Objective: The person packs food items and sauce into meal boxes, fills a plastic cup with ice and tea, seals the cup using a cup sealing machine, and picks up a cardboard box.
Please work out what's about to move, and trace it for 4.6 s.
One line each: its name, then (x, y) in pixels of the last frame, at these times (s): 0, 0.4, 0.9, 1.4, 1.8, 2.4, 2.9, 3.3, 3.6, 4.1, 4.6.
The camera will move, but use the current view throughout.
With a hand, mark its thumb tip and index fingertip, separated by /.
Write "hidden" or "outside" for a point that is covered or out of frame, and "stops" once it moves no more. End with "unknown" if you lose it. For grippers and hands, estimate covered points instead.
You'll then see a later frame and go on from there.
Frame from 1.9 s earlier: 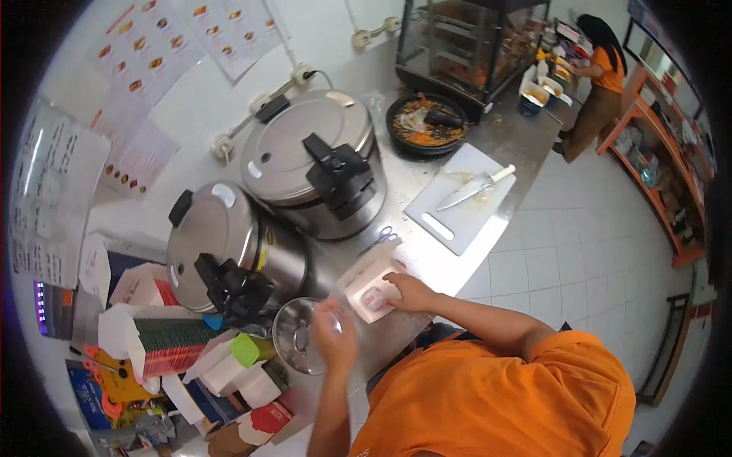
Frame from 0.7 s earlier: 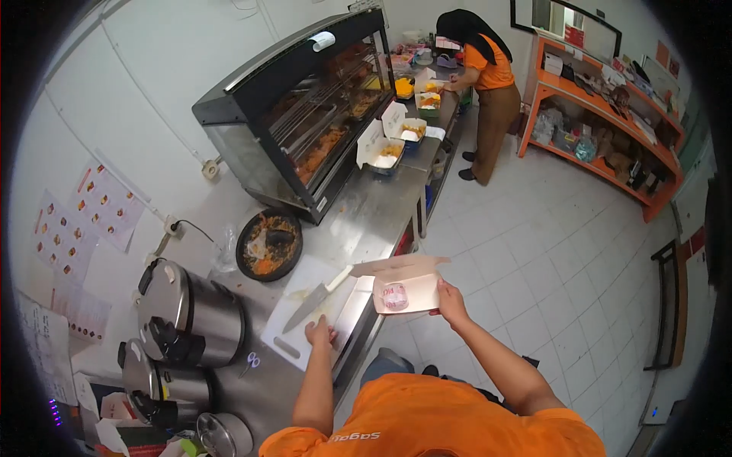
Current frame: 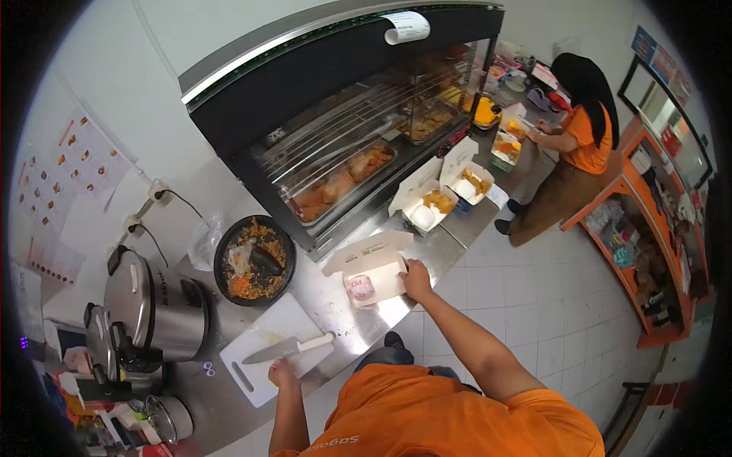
red and white paper meal box: (375, 279) (370, 278) (359, 286) (355, 279) stops
wrapped rice ball: (361, 288) (358, 290) (348, 294) stops
sliding glass warmer door: (440, 94) (440, 94) (440, 94) (440, 94) (440, 94) (429, 97) (331, 154) stops
small clear plastic bag: hidden hidden hidden hidden hidden hidden (475, 127) (452, 80) (451, 77) (451, 77) (476, 104)
left hand: (282, 359)/(278, 362) (267, 356)/(265, 358) (258, 355)/(255, 355) (244, 345)/(241, 346) (307, 317)/(306, 316) (460, 199)/(452, 191) (521, 140)/(518, 120) (507, 167)/(498, 153) (492, 194)/(483, 181) (502, 190)/(496, 176) (484, 220)/(477, 208)
right hand: (400, 272)/(405, 268) (382, 246)/(391, 250) (376, 271)/(383, 269) (372, 255)/(375, 254) (399, 213)/(400, 215) (479, 84)/(485, 72) (494, 119)/(487, 121) (452, 81)/(456, 76) (450, 80)/(454, 79) (450, 81)/(457, 77) (484, 96)/(479, 92)

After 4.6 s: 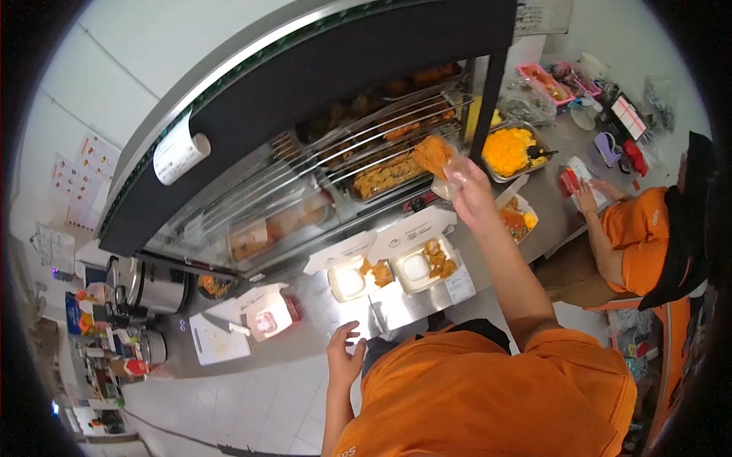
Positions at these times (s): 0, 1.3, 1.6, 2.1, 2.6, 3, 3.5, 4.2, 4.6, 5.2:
red and white paper meal box: (269, 314) (251, 320) (281, 311) (309, 313) (317, 310) stops
wrapped rice ball: (265, 322) (265, 322) (274, 319) (298, 316) (304, 313) stops
small clear plastic bag: (448, 169) (218, 333) (214, 319) (228, 311) stops
fried chicken piece: (432, 154) (252, 318) (288, 309) (317, 313) (325, 308) stops
printed order receipt: (180, 151) (180, 151) (180, 151) (180, 151) (227, 159) (480, 231) (508, 132) (482, 173) (488, 184) (464, 177)
black serving scoop: (538, 152) (538, 152) (538, 152) (538, 152) (538, 152) (538, 152) (536, 151) (518, 143) (502, 163) (518, 144)
left hand: (362, 341)/(359, 326) (215, 343)/(216, 343) (224, 318)/(209, 305) (250, 314)/(244, 301) (228, 196)/(179, 174) (475, 228)/(474, 222) (519, 138)/(513, 134) (489, 171)/(489, 179) (490, 167)/(494, 173) (477, 185)/(481, 180)
right hand: (449, 167)/(449, 154) (253, 309)/(254, 299) (298, 305)/(295, 296) (325, 309)/(329, 297) (342, 292)/(343, 272) (495, 202)/(491, 198) (545, 156)/(543, 155) (525, 156)/(526, 156) (509, 177)/(510, 176) (527, 148)/(527, 153)

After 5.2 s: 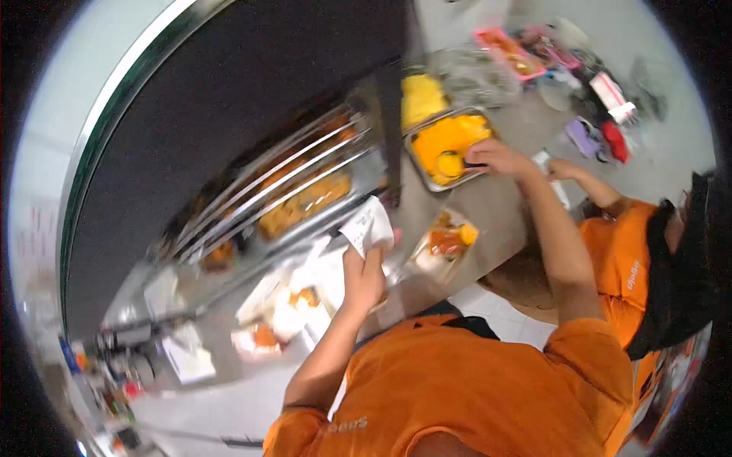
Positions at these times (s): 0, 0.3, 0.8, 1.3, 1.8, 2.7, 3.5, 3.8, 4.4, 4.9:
printed order receipt: (368, 226) (302, 349) (249, 354) (260, 392) (386, 312) (490, 106) (288, 395) (245, 428) (298, 367) (450, 216)
black serving scoop: (454, 163) (356, 288) (266, 339) (309, 320) (460, 168) hidden (456, 172) stops
portion of scrambled egg: (450, 163) (352, 289) (270, 349) (274, 343) stops
small packet of greens: hidden hidden hidden hidden hidden hidden (280, 331) (273, 329) (262, 326) (262, 326)
left hand: (380, 246)/(389, 232) (305, 363)/(309, 353) (245, 361)/(248, 353) (249, 394)/(239, 391) (367, 328)/(362, 289) (462, 74)/(464, 88) (258, 426)/(267, 379) outside/(227, 418) (263, 404)/(276, 353) (438, 218)/(417, 215)
right hand: (469, 164)/(469, 169) (367, 283)/(369, 285) (279, 349)/(276, 345) (318, 328)/(322, 327) (473, 133)/(478, 138) (501, 65)/(501, 70) (281, 342)/(276, 331) (257, 345)/(254, 338) (387, 222)/(385, 224) (517, 55)/(519, 56)

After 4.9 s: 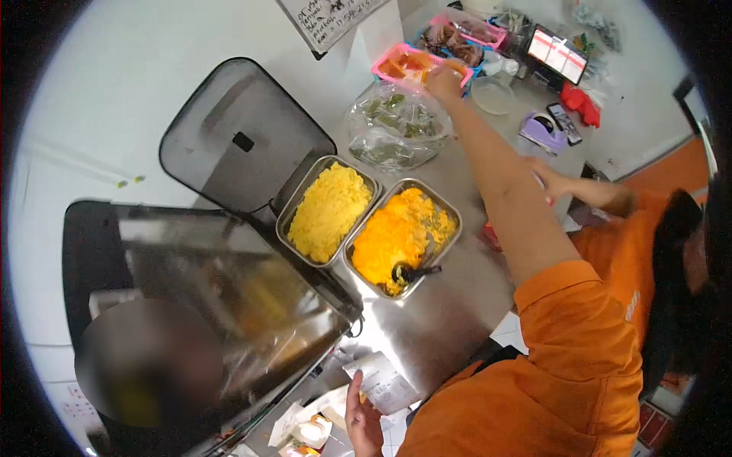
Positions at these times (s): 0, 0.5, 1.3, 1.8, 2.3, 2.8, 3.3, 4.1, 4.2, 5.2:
red and white paper meal box: (300, 450) (300, 450) (300, 450) (300, 450) (300, 450) (297, 442) (297, 441) (302, 425) (302, 425) hidden
printed order receipt: (383, 383) (389, 346) (375, 410) outside outside (344, 438) (332, 442) outside outside hidden
orange sauce packet: hidden hidden (407, 169) (341, 419) (304, 442) (305, 445) (305, 445) (305, 445) (305, 445) hidden
left hand: (358, 414)/(359, 376) (364, 351)/(367, 339) (361, 441)/(351, 403) outside outside (317, 453)/(309, 452) outside outside outside outside
right hand: (427, 79)/(431, 77) (421, 64)/(424, 66) (412, 148)/(413, 161) (336, 455)/(326, 442) outside (349, 437)/(355, 436) (333, 439)/(343, 441) (375, 455)/(381, 451) (366, 456)/(369, 451) outside

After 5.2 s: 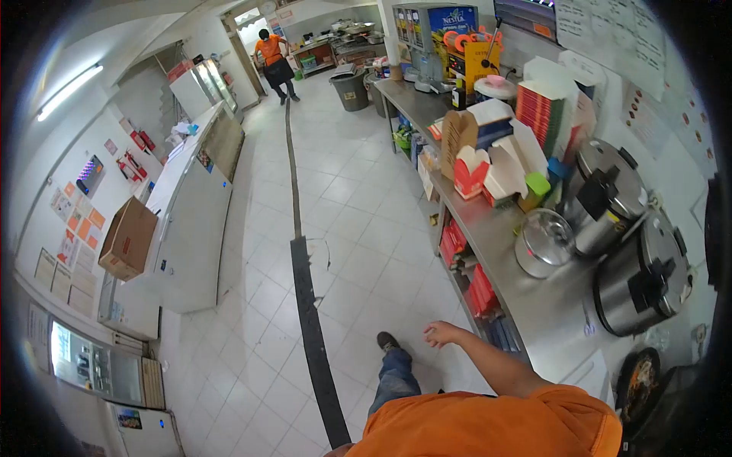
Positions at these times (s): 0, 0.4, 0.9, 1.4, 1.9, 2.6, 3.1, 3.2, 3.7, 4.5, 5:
clear plastic cup: hidden hidden hidden hidden hidden hidden (362, 62) (359, 68) (351, 98) (346, 93) hidden
clear plastic cup: hidden hidden hidden hidden hidden hidden (380, 84) (379, 88) (377, 103) (357, 96) (380, 29)
left hand: (349, 434)/(351, 439) (328, 294)/(328, 294) (323, 203)/(322, 209) (317, 166)/(316, 173) (319, 102)/(319, 103) (337, 80)/(337, 80) (358, 63)/(363, 64) (356, 69)/(360, 70) (350, 98)/(350, 98) (347, 94)/(346, 93) (340, 10)/(344, 8)
right hand: (426, 341)/(424, 336) (404, 247)/(406, 249) (374, 161)/(379, 163) (357, 80)/(358, 79) (386, 38)/(387, 39) (373, 26)/(371, 24) (369, 79)/(375, 83) (372, 91)/(378, 99) (365, 105)/(371, 103) (355, 98)/(361, 103) (374, 29)/(377, 24)

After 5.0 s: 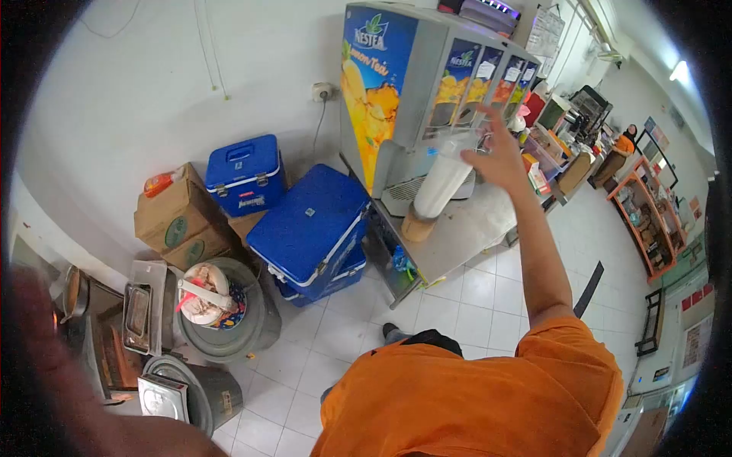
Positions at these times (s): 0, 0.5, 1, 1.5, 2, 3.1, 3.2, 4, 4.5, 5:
clear plastic cup: hidden hidden hidden (55, 199) (205, 167) (202, 174) (200, 172) (198, 167) (224, 154) (207, 165)
small blue cooler lid: (242, 160) (242, 160) (242, 160) (242, 160) (242, 158) (232, 126) stops
metal ice scoop: hidden hidden hidden hidden hidden (252, 194) (247, 176) (240, 193) (217, 138) (241, 198)
right hand: (461, 160)/(470, 128) (497, 103)/(489, 74) (357, 157)/(340, 120) (276, 115)/(272, 78) (264, 157)/(278, 149) (260, 189)/(265, 188) (254, 172)/(260, 170) (249, 185)/(254, 188) (225, 131)/(230, 127) (245, 193)/(252, 193)

